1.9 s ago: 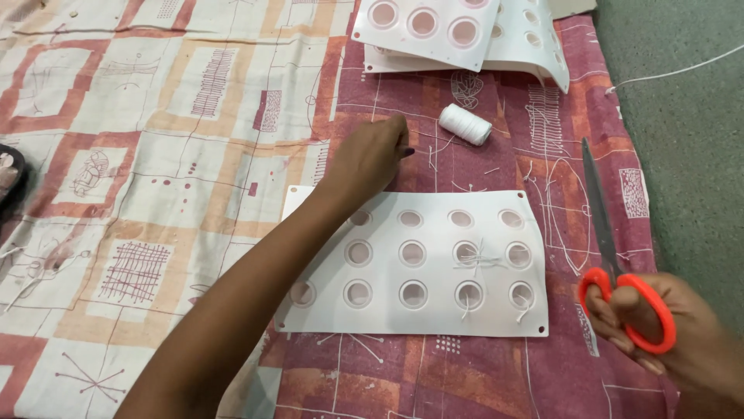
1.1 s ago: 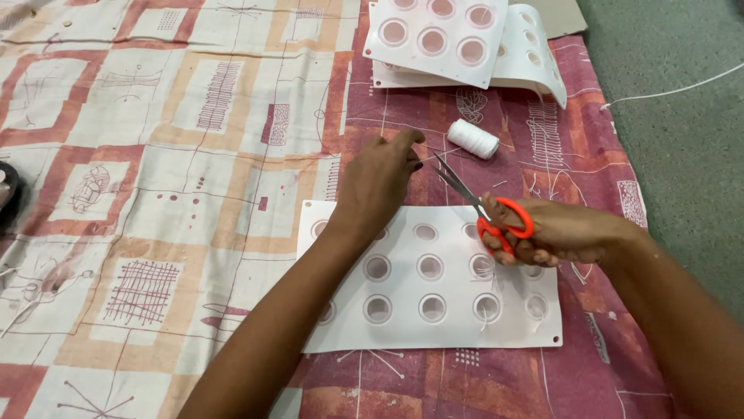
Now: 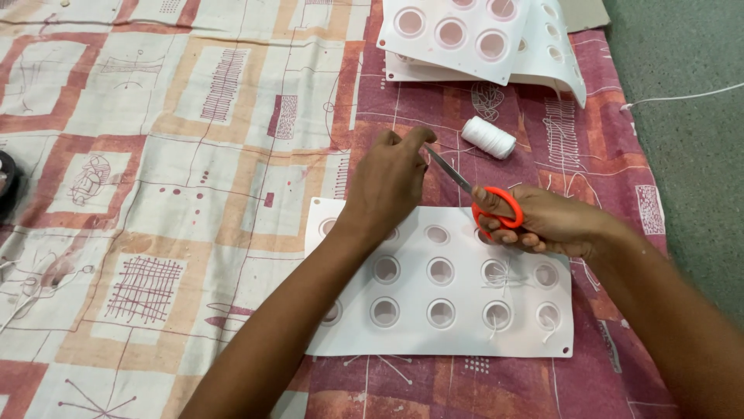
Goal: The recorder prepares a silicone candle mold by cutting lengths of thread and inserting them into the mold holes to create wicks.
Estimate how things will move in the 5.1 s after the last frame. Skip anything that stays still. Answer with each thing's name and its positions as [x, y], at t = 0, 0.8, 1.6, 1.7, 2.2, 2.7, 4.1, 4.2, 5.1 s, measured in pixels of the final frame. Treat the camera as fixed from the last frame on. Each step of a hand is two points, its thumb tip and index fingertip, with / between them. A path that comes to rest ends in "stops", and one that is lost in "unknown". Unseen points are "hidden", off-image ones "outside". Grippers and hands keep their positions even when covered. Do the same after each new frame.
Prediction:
orange-handled scissors: [474, 193] [678, 253] [678, 238] [674, 237] [546, 210] [514, 183] [615, 202] [630, 223] [687, 314]
left hand: [424, 164]/[430, 137] [503, 266]/[524, 238] [440, 159]/[437, 141] [437, 155]/[433, 137] [454, 146]/[443, 144] [453, 146]/[442, 141] [489, 202]/[478, 199] [509, 250]/[502, 241] [517, 282]/[535, 248]
right hand: [480, 184]/[497, 228] [681, 251]/[672, 303] [663, 257]/[655, 292] [669, 248]/[650, 289] [539, 201]/[546, 250] [513, 166]/[525, 216] [624, 206]/[623, 255] [637, 232]/[628, 282] [661, 328]/[640, 350]

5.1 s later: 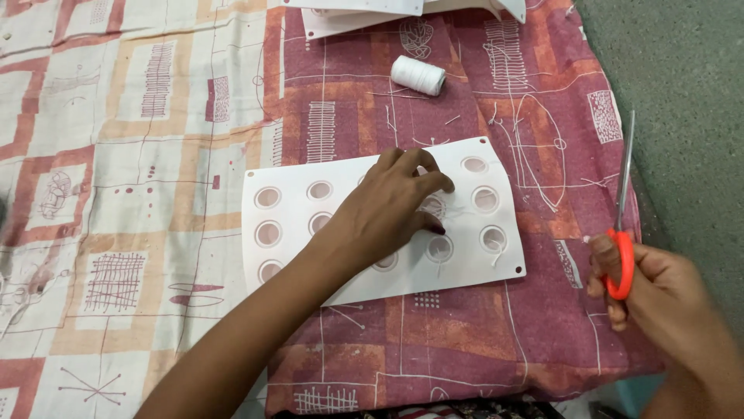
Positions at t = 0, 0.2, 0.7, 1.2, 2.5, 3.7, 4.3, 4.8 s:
orange-handled scissors: [620, 227] [619, 228] [615, 230] [617, 231] [523, 129] [511, 114] stops
bunch of cut white threads: [449, 211] [451, 209] [440, 160] [361, 101] [336, 128] [336, 128] [349, 118] [351, 125]
left hand: [435, 226]/[447, 188] [433, 214]/[441, 197] [430, 158]/[420, 151] [357, 109]/[351, 92] [357, 346]/[359, 330] [352, 137]/[348, 112] [350, 121]/[343, 120] [348, 124]/[341, 121]
right hand: [605, 247]/[590, 273] [607, 254]/[596, 279] [606, 255]/[593, 278] [605, 260]/[590, 272] [544, 142]/[556, 132] [398, 123]/[399, 122] [379, 111]/[383, 112] [391, 119]/[397, 119]

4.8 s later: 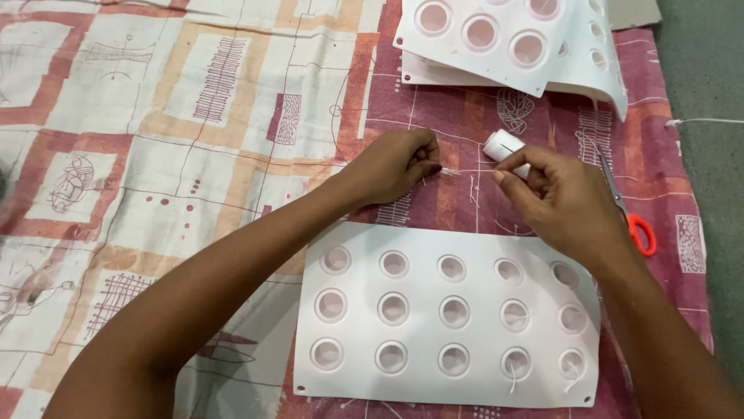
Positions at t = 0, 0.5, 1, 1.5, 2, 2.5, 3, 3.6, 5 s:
bunch of cut white threads: [445, 172] [427, 154] stops
long metal needle: [511, 152] [520, 236] [490, 252] [492, 264] [466, 256] [458, 246] [454, 248] [450, 251] [451, 255]
short white thread piece: hidden [471, 256] [453, 255] [443, 240] [445, 242] [444, 236] stops
left hand: [436, 167]/[429, 163] [479, 278]/[484, 256] [435, 254]/[445, 245] [428, 250]/[440, 236] stops
right hand: [499, 181]/[500, 180] [490, 272]/[485, 256] [504, 246]/[478, 248] [473, 258]/[465, 243] [473, 263]/[472, 255] [463, 252]/[467, 246] [459, 255]/[459, 247] [455, 257]/[454, 247] [454, 258]/[455, 248]

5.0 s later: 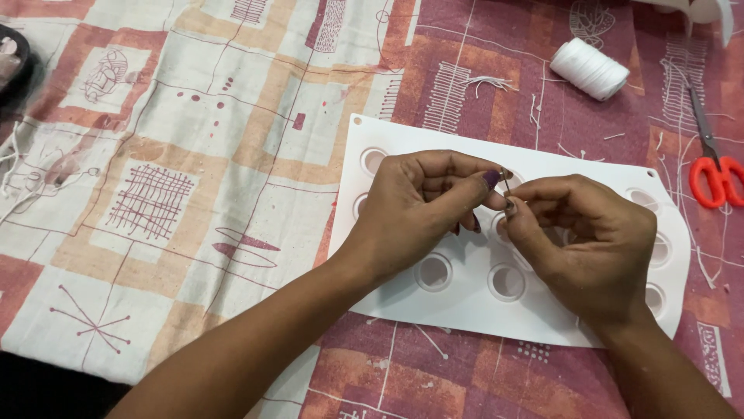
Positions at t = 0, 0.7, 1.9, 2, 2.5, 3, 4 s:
white silicone candle mold: [509, 234] [509, 234] [509, 234] [509, 234] [509, 234] [509, 234] [481, 279]
long metal needle: [510, 203] [511, 213] [518, 212] [517, 210] [513, 213] [527, 217] [706, 410]
short white thread piece: [502, 175] [506, 175] [510, 177] [508, 174] [506, 179] [506, 174] [619, 376]
left hand: [487, 184]/[500, 179] [489, 185]/[504, 181] [487, 199]/[486, 166] [491, 202]/[489, 174] [496, 200]/[495, 185] [487, 191]/[487, 177] [457, 318]/[487, 283]
right hand: [514, 206]/[516, 194] [510, 211]/[512, 199] [515, 217]/[521, 204] [515, 217]/[520, 202] [510, 217]/[515, 200] [523, 214]/[527, 203] outside/[682, 402]

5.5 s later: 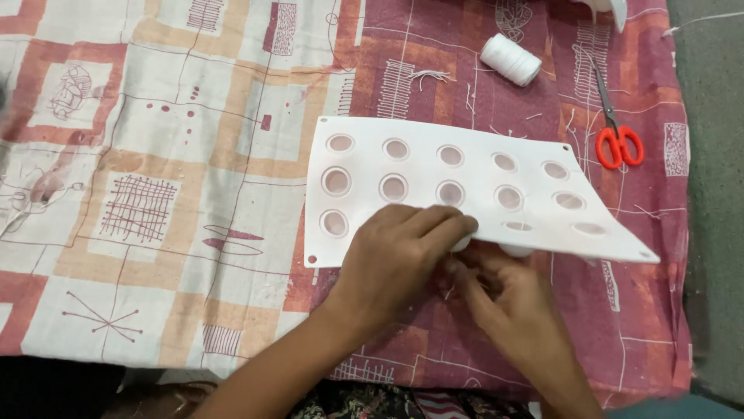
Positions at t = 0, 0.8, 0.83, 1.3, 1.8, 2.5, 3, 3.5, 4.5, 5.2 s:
white silicone candle mold: [451, 197] [460, 195] [460, 196] [465, 202] [465, 201] [465, 203] [464, 205] [460, 208] [450, 219] [444, 196]
short white thread piece: [449, 291] hidden hidden hidden hidden hidden hidden hidden [451, 259] [442, 248]
left hand: [451, 257]/[466, 224] [463, 249]/[470, 232] [461, 249]/[469, 230] [463, 251]/[472, 233] [465, 251]/[472, 234] [458, 269]/[466, 258] [459, 261]/[471, 249] [453, 257]/[475, 235] [343, 190]/[318, 175] [408, 126]/[396, 88]
right hand: [456, 271]/[452, 259] [458, 224]/[454, 222] [457, 222]/[454, 221] [468, 198]/[466, 209] [488, 157]/[477, 165] [467, 240]/[463, 217] [466, 239]/[462, 225] [473, 229]/[465, 224] [583, 221]/[581, 216] [604, 164]/[617, 151]

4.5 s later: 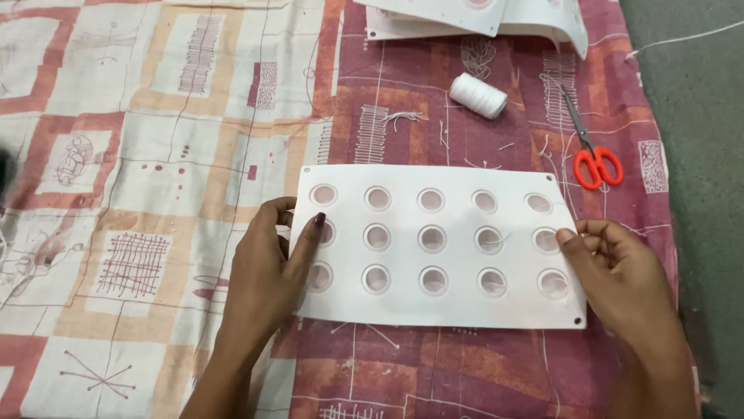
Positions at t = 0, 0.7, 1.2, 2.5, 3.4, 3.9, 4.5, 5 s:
white silicone candle mold: [432, 243] [426, 220] stops
long metal needle: hidden hidden hidden hidden hidden [447, 183] [439, 189] [437, 194]
short white thread piece: hidden hidden [431, 111] [448, 215] [435, 179] [420, 169] stops
left hand: [318, 221]/[297, 208] [377, 157]/[364, 124] [425, 119]/[417, 101] [446, 208]/[450, 208] [420, 186]/[432, 182] [405, 175]/[422, 171] stops
right hand: [566, 240]/[566, 234] [568, 183]/[582, 170] [441, 115]/[444, 104] [446, 240]/[452, 228] [442, 177]/[438, 181] [484, 193]/[469, 189] [439, 197]/[440, 191] [437, 200]/[438, 196]

